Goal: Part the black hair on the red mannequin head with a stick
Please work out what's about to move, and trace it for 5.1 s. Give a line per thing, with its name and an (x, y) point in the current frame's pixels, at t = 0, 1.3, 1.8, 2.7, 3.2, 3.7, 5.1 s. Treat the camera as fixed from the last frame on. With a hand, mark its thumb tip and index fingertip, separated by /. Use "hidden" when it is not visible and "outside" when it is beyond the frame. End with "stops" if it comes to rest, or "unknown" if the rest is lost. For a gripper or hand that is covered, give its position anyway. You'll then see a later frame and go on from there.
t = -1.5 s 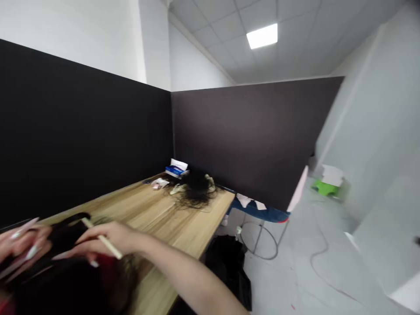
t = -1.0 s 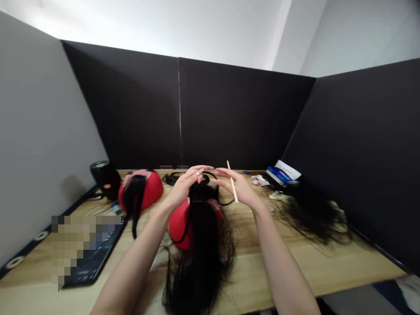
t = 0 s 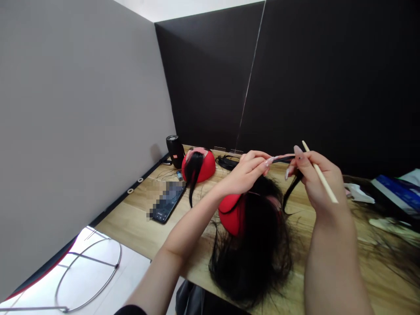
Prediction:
wooden stick: (320, 171) (362, 170) (371, 166) (381, 179) (331, 176) (335, 178) hidden
long thin lock of black hair: (285, 157) (303, 161) (328, 159) (299, 164) (286, 167) (286, 165) (315, 173)
left hand: (270, 163)/(267, 177) (273, 168)/(271, 168) unknown
right hand: (295, 152)/(290, 165) (338, 144)/(328, 159) (364, 142)/(333, 160) (353, 147)/(340, 167) (304, 152)/(299, 167) (306, 152)/(301, 167) unknown

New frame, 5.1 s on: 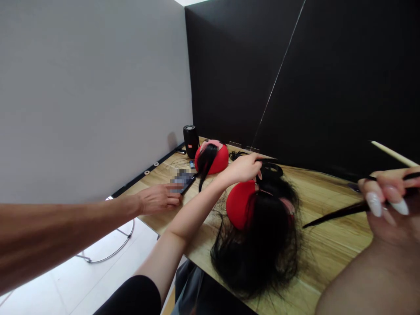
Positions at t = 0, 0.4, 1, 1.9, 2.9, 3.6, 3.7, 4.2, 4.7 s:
wooden stick: hidden (414, 194) (358, 184) outside outside outside outside (410, 192) (390, 190)
long thin lock of black hair: (348, 179) (330, 175) (317, 167) (330, 169) (327, 171) (345, 173) (350, 172) (324, 174) (320, 179)
left hand: (259, 163)/(266, 162) (242, 162)/(253, 150) (302, 177)/(305, 164) (261, 159)/(256, 168) (251, 159)/(259, 157) (235, 160)/(236, 156) (231, 159)/(233, 156) (293, 177)/(310, 157) (301, 177)/(309, 174)

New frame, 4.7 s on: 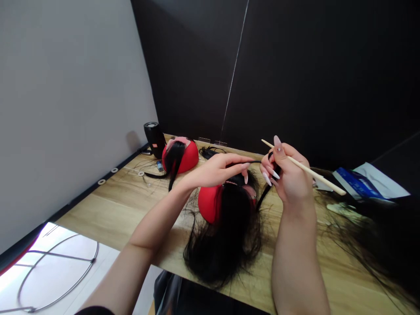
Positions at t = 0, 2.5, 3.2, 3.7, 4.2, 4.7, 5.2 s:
wooden stick: (303, 167) hidden hidden (288, 179) (274, 174) stops
long thin lock of black hair: (262, 164) hidden hidden (271, 209) (265, 209) stops

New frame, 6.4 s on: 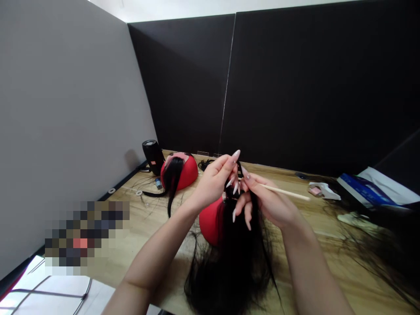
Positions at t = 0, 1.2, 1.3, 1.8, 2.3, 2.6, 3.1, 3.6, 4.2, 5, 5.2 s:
wooden stick: (277, 190) (271, 197) (279, 196) (270, 194) (289, 194) (274, 201) (254, 196) (285, 187) (315, 177) (281, 202) (286, 201)
long thin lock of black hair: (258, 214) (218, 209) (218, 209) (218, 212) (210, 216) (210, 218) (217, 213) (172, 162) (221, 203) (194, 210) (192, 212)
left hand: (239, 155)/(234, 174) (241, 166)/(229, 185) (241, 167)/(230, 186) (240, 161)/(236, 177) (247, 167)/(238, 183) (250, 171)/(244, 186) (240, 159)/(235, 175) (154, 127)/(160, 146) (237, 188)/(232, 200) (232, 210)/(237, 217) (227, 196)/(230, 206)
right hand: (242, 175)/(237, 186) (242, 185)/(240, 191) (247, 180)/(248, 193) (244, 182)/(242, 194) (259, 182)/(250, 167) (246, 189)/(238, 175) (231, 202)/(229, 161) (259, 181)/(253, 166) (323, 154)/(274, 161) (252, 185)/(248, 190) (257, 183)/(251, 188)

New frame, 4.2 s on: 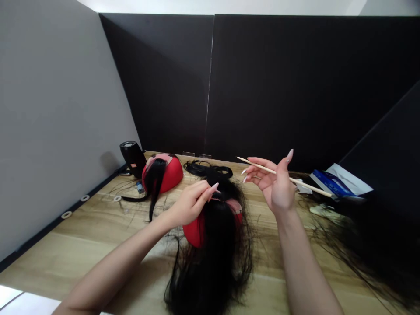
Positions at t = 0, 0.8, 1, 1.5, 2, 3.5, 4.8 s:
wooden stick: (283, 176) (257, 201) (261, 199) (269, 201) (260, 186) (272, 187) (255, 184)
long thin lock of black hair: (199, 206) (171, 215) (169, 217) (163, 219) (163, 219) (167, 216) (165, 215)
left hand: (215, 190)/(211, 202) (211, 212)/(216, 218) (206, 198)/(209, 208) (215, 203)/(213, 213) (211, 180)/(213, 195) (210, 194)/(215, 204) (209, 193)/(215, 202)
right hand: (289, 154)/(249, 162) (231, 186)/(227, 190) (236, 183)/(231, 189) (242, 181)/(239, 182) (239, 184)/(235, 193) (252, 179)/(246, 187) (229, 190)/(226, 196)

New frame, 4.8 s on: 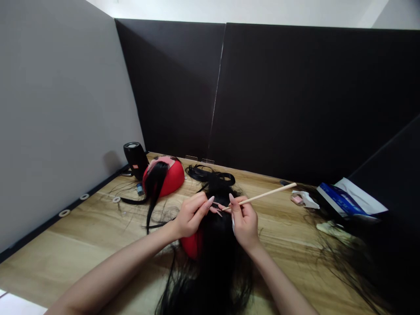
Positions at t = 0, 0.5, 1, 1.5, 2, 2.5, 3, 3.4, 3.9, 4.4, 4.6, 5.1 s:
wooden stick: (259, 196) (260, 196) (271, 192) (336, 207) (255, 191) (253, 190) stops
right hand: (231, 201)/(228, 206) (234, 196)/(233, 204) (240, 192)/(238, 199) (301, 206)/(299, 209) (231, 195)/(231, 203) (229, 197)/(228, 204) (228, 196)/(227, 205) stops

